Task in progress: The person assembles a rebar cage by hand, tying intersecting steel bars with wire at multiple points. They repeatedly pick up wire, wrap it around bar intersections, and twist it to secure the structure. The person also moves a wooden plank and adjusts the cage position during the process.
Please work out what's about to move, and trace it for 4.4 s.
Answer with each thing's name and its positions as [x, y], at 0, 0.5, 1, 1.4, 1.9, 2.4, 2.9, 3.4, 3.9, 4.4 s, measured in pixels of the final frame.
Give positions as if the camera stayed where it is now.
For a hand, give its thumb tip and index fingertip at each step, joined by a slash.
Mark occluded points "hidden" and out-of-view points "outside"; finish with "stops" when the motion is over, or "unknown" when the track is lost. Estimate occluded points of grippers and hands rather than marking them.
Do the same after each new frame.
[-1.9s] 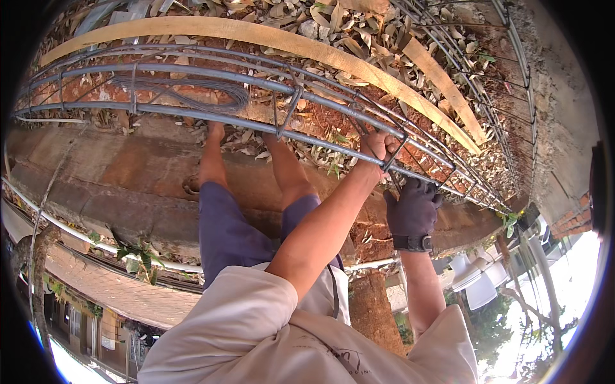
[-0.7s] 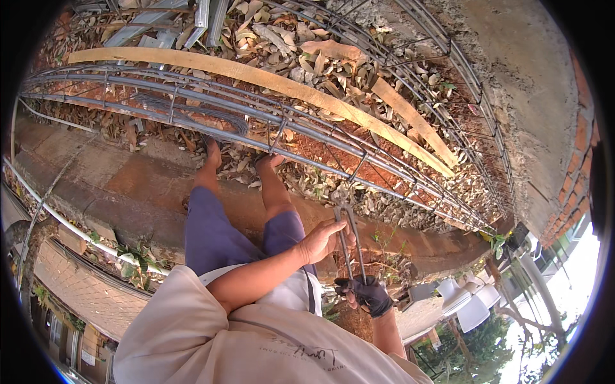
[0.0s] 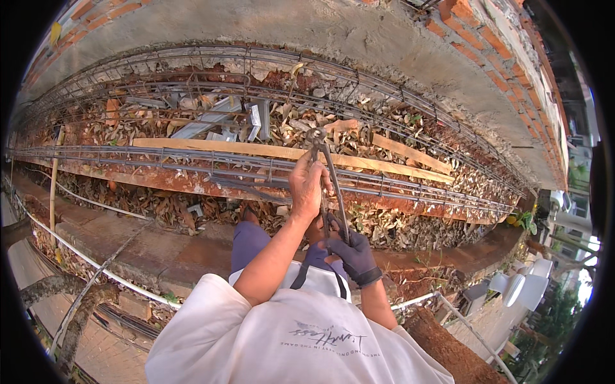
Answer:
long steel pincers: [325, 182] [310, 198] [306, 199] [378, 190] [391, 180] [392, 205] stops
short thin tie wire: hidden hidden hidden hidden hidden hidden [267, 225] [254, 223] hidden hidden
left hand: [318, 163]/[323, 153] [294, 172]/[305, 175] [295, 170]/[302, 167] [258, 156]/[264, 154] [318, 207]/[311, 215] [303, 213]/[295, 221] [261, 233]/[265, 231] [248, 234]/[246, 236] [170, 286]/[169, 284] [186, 310]/[175, 302]
right hand: [332, 241]/[328, 226] [306, 259]/[306, 234] [303, 250]/[306, 234] [363, 223]/[369, 217] [380, 208]/[398, 199] [370, 210]/[381, 193] [268, 224]/[275, 210] [258, 232]/[257, 230] [212, 235]/[213, 220] [219, 196]/[216, 193]

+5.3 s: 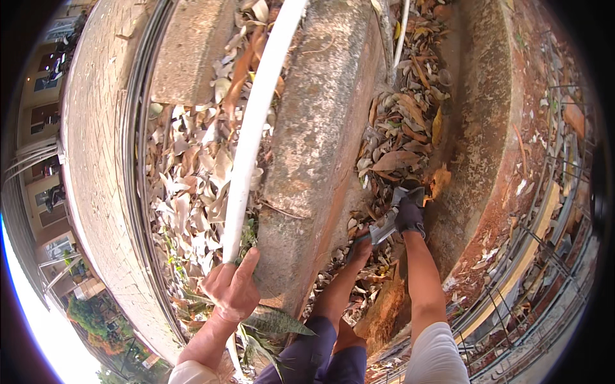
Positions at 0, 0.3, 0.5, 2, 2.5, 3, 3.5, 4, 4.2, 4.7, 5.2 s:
bent silver metal scrap: [388, 221] [419, 227] [436, 272] outside [415, 373] [423, 372] stops
left hand: [236, 268]/[252, 248] [258, 253]/[267, 229] [255, 257]/[260, 237] outside outside outside outside outside outside outside outside
right hand: [402, 209]/[402, 204] [427, 248]/[440, 230] [439, 333]/[467, 314] outside outside outside outside outside outside outside outside

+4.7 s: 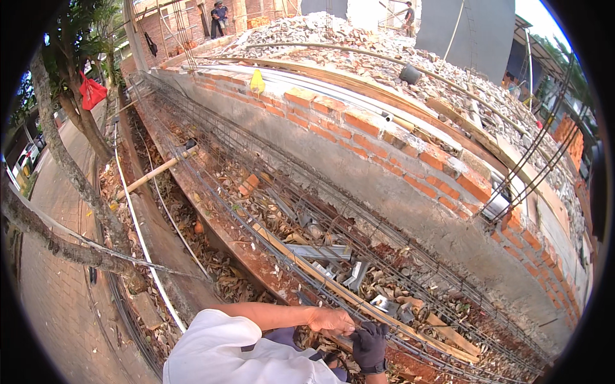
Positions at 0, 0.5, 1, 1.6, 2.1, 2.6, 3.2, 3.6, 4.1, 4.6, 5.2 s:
long rebar cage: [322, 293] [322, 293] [322, 293] [322, 293] [322, 293] [322, 293] [322, 293] [333, 317] [335, 320] stops
short thin tie wire: hidden hidden hidden hidden [328, 357] [343, 348] hidden hidden hidden hidden hidden
left hand: [354, 329]/[341, 334] [320, 326]/[316, 317] [357, 307]/[358, 309] [382, 342]/[394, 327] [321, 353]/[322, 354] [337, 342]/[345, 338] [328, 314]/[336, 303] [329, 310]/[335, 306] [336, 314]/[340, 306] [337, 315]/[336, 308] [340, 317]/[344, 312]
right hand: [350, 336]/[357, 325] [355, 327]/[353, 329] [402, 329]/[393, 328] [379, 341]/[380, 341] [332, 359]/[334, 363] [342, 349]/[343, 354] [353, 328]/[354, 331] [352, 324]/[353, 331] [347, 321]/[349, 326] stops

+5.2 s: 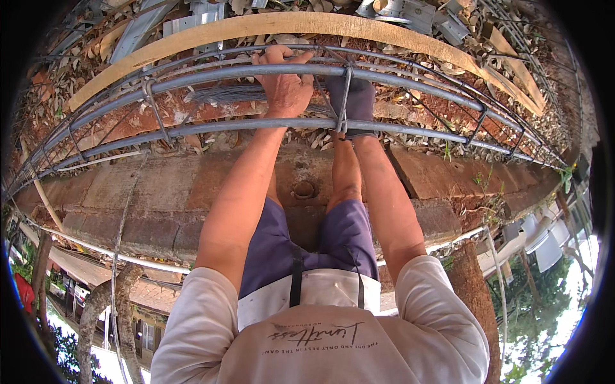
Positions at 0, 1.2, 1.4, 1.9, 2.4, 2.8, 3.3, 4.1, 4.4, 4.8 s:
long steel pincers: [505, 58] [505, 58] [505, 58] [505, 58] [540, 111] [562, 166] [572, 244] [409, 168] [393, 120] [368, 100]
long rebar cage: [307, 92] [316, 100] [322, 95] [309, 89] [303, 98] [304, 83] [304, 77] [252, 89] [254, 83] [259, 83]
left hand: [309, 72]/[311, 57] [318, 68]/[315, 66] [310, 71]/[310, 62] [292, 73]/[300, 56] [288, 71]/[297, 58] [290, 74]/[293, 55] [296, 78]/[300, 55] [295, 73]/[297, 52] [297, 69]/[299, 52] [299, 69]/[304, 54]
right hand: [329, 75]/[329, 74] [324, 83]/[333, 85] [359, 122]/[349, 121] [528, 85]/[534, 69] [486, 51]/[487, 30] [510, 72]/[510, 50] unknown

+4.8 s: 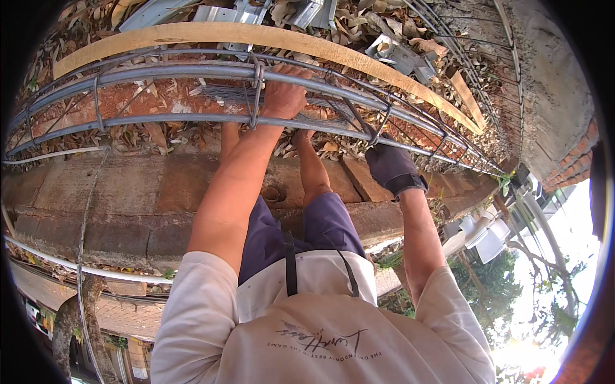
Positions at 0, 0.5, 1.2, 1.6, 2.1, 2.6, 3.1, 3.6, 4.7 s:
long steel pincers: [359, 120] [353, 117] [352, 117] [360, 120] [358, 130] [365, 126] [367, 127] [363, 128] [379, 145]
long rebar cage: [269, 91] [266, 91] [257, 92] [260, 82] [270, 83] [269, 80] [266, 85] [263, 88] [318, 103]
left hand: [301, 84]/[308, 73] [301, 83]/[307, 73] [300, 84]/[305, 73] [301, 87]/[307, 77] [361, 120]/[366, 121] [380, 109]/[383, 112] [379, 105]/[380, 111] [382, 107]/[378, 115] [361, 120]/[362, 121]
right hand: [370, 150]/[374, 148] [370, 149]/[372, 135] [367, 157]/[370, 158] [379, 149]/[386, 147] [368, 173]/[368, 150] [382, 160]/[389, 168] [384, 161]/[393, 165] [388, 164]/[404, 157] [383, 165]/[386, 168]

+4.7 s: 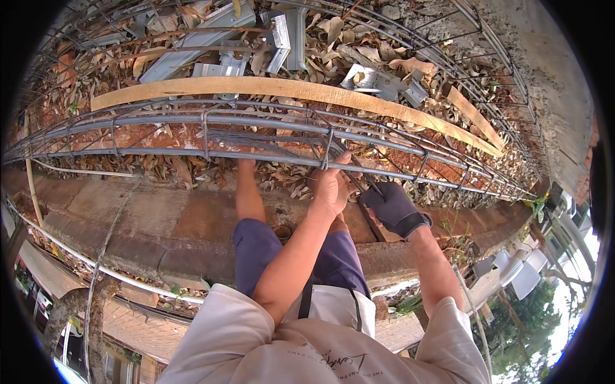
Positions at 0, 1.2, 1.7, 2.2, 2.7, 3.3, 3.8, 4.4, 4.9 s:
long steel pincers: [354, 175] [357, 164] stops
long rebar cage: [274, 134] [274, 134] [274, 134] [274, 134] [274, 134] [274, 134] [203, 129] [204, 131] [209, 129]
short thin tie wire: hidden [261, 193] [308, 217] [269, 210] hidden hidden hidden hidden hidden
left hand: [343, 153]/[348, 155] [264, 196]/[259, 188] [303, 222]/[306, 217] [256, 214]/[258, 209] [234, 152]/[227, 139] [240, 159]/[233, 152] [227, 136]/[218, 130] [237, 121]/[236, 114] [244, 115]/[242, 100]
right hand: [369, 197]/[375, 201] [410, 180]/[413, 156] [323, 233]/[322, 212] [273, 217]/[280, 217] [271, 132]/[279, 136] [262, 116]/[267, 109] [257, 113]/[267, 111] [251, 113]/[257, 120] [241, 121]/[244, 119]

